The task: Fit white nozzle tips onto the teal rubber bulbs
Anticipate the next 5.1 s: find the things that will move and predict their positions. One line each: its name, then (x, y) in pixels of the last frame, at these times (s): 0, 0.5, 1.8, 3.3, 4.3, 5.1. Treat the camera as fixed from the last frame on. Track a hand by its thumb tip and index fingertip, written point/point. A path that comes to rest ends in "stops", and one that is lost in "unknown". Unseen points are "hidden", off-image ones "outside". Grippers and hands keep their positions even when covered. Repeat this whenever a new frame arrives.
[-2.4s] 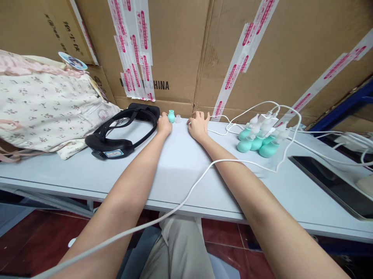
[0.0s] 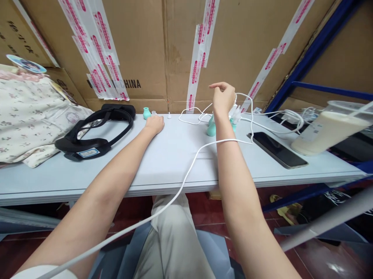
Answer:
teal rubber bulb: (211, 130) (211, 130) (207, 128) (145, 120) (144, 117) (144, 117)
left hand: (163, 122)/(161, 121) (163, 122)/(161, 122) (144, 96)/(141, 97) (150, 114)/(146, 111) (178, 118)/(177, 110) (147, 95)/(138, 88)

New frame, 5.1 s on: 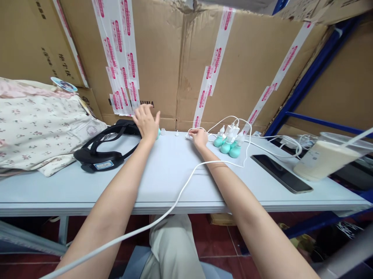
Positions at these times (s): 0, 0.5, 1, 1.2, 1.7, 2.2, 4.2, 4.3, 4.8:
teal rubber bulb: (159, 133) (159, 133) (156, 135) (156, 135) (155, 134) (163, 113) (169, 138) (170, 133) (157, 130)
clear plastic collar: (155, 127) (155, 127) (155, 127) (155, 126) (154, 127) (151, 109) (176, 135) (176, 129) (160, 122)
white nozzle tip: (189, 136) (179, 135) (178, 137) (178, 137) (177, 136) hidden hidden hidden hidden
left hand: (162, 115)/(155, 109) (158, 121)/(149, 119) (157, 124)/(153, 124) (157, 124)/(153, 125) (158, 127)/(152, 127) (157, 110)/(158, 108) (174, 138)/(172, 139) (174, 135)/(173, 134) (161, 129)/(159, 128)
right hand: (189, 134)/(189, 133) (180, 135)/(181, 132) (180, 137)/(182, 138) (179, 138)/(181, 138) (180, 138)/(181, 139) (181, 127)/(180, 131) (178, 129)/(176, 130) (180, 126)/(178, 128) (189, 120)/(186, 121)

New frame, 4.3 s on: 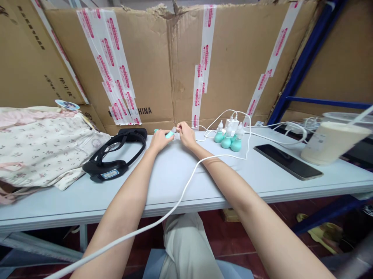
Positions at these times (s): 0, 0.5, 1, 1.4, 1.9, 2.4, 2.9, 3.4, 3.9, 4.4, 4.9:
teal rubber bulb: (169, 135) (158, 134) (155, 132) (156, 133) (156, 133) (156, 132) (157, 132) (161, 134) (161, 132) (152, 128) (156, 132)
clear plastic collar: (175, 130) (159, 126) (155, 124) (156, 125) (156, 126) (157, 126) (159, 125) (165, 129) (165, 128) (167, 136) (163, 136)
left hand: (174, 136)/(173, 136) (160, 132)/(159, 131) (158, 130)/(157, 130) (159, 130)/(157, 131) (159, 131)/(157, 131) (159, 131)/(158, 131) (161, 130)/(159, 130) (164, 133)/(162, 133) (163, 132)/(161, 134) (158, 127)/(155, 124) (159, 133)/(157, 133)
right hand: (178, 127)/(177, 129) (186, 120)/(184, 121) (168, 134)/(168, 134) (170, 134)/(170, 136) (168, 135)/(169, 135) (171, 136)/(170, 139) (171, 131)/(168, 131) (163, 130)/(163, 126) (167, 126)/(163, 124) (167, 138)/(164, 135) (163, 137)/(159, 132)

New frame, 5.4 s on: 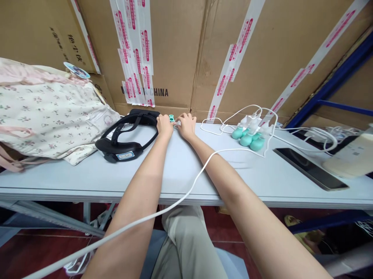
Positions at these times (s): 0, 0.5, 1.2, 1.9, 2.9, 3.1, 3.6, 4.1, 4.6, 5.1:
teal rubber bulb with clear collar: (237, 133) (237, 133) (237, 133) (237, 133) (239, 132) (235, 133) (198, 120) (140, 109) (145, 108) (149, 108)
white nozzle tip: (246, 119) (246, 119) (246, 119) (246, 119) hidden hidden hidden (135, 102) (141, 101) (147, 100)
left hand: (174, 123)/(170, 119) (175, 124)/(171, 121) (176, 123)/(170, 123) (174, 130)/(170, 125) (184, 116)/(180, 106) (191, 118)/(188, 109) (207, 122)/(201, 119) (143, 105)/(143, 107) (148, 105)/(151, 108) (153, 104)/(154, 107)
right hand: (178, 123)/(177, 123) (180, 120)/(178, 123) (184, 121)/(180, 119) (181, 124)/(186, 117) (245, 110)/(251, 110) (242, 119)/(245, 117) (210, 110)/(207, 110) (192, 122)/(192, 121) stops

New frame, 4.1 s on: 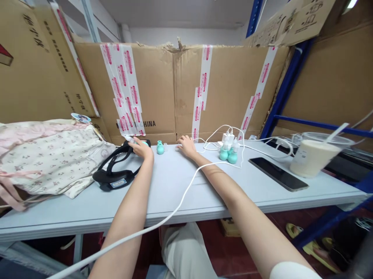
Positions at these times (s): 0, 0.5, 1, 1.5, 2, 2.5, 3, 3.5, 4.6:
teal rubber bulb with clear collar: (132, 140) (136, 139) (140, 138) (176, 146) (174, 150) (177, 148) (177, 145) (178, 146) (173, 144)
white nozzle tip: (126, 137) (131, 135) (136, 134) (181, 142) (179, 146) (182, 145) (182, 142) (182, 144) (179, 141)
left hand: (133, 138)/(134, 139) (137, 137)/(140, 138) (141, 136)/(143, 137) (178, 146)/(175, 145) (179, 150)/(174, 149) (181, 149)/(176, 149) (182, 146)/(176, 146) (182, 146)/(182, 143) (177, 143)/(177, 142)
right hand: (177, 145)/(177, 144) (178, 143)/(177, 145) (178, 145)/(177, 145) (185, 137)/(183, 132) (180, 146)/(178, 145) (182, 144)/(181, 144) (185, 139)/(182, 143) (181, 147)/(180, 147) (179, 141)/(179, 142)

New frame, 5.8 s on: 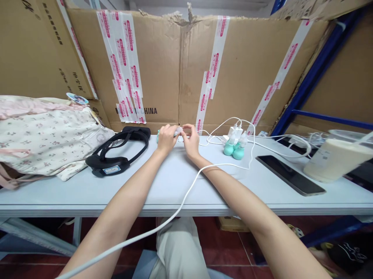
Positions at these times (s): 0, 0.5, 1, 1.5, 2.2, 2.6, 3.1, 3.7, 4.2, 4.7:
teal rubber bulb with clear collar: (176, 133) (175, 132) (175, 131) (176, 130) (172, 130) (158, 127) stops
left hand: (179, 131)/(179, 129) (179, 130)/(177, 129) (179, 129)/(177, 128) (178, 130)/(179, 127) (176, 130)/(175, 126) (164, 125)/(161, 124) stops
right hand: (182, 130)/(182, 128) (182, 129)/(182, 129) (180, 127)/(181, 128) (181, 128)/(180, 128) (181, 126)/(182, 128) (178, 134)/(177, 135) (178, 135)/(175, 136) (176, 136)/(175, 137) (177, 135)/(175, 136) (173, 136)/(173, 139)

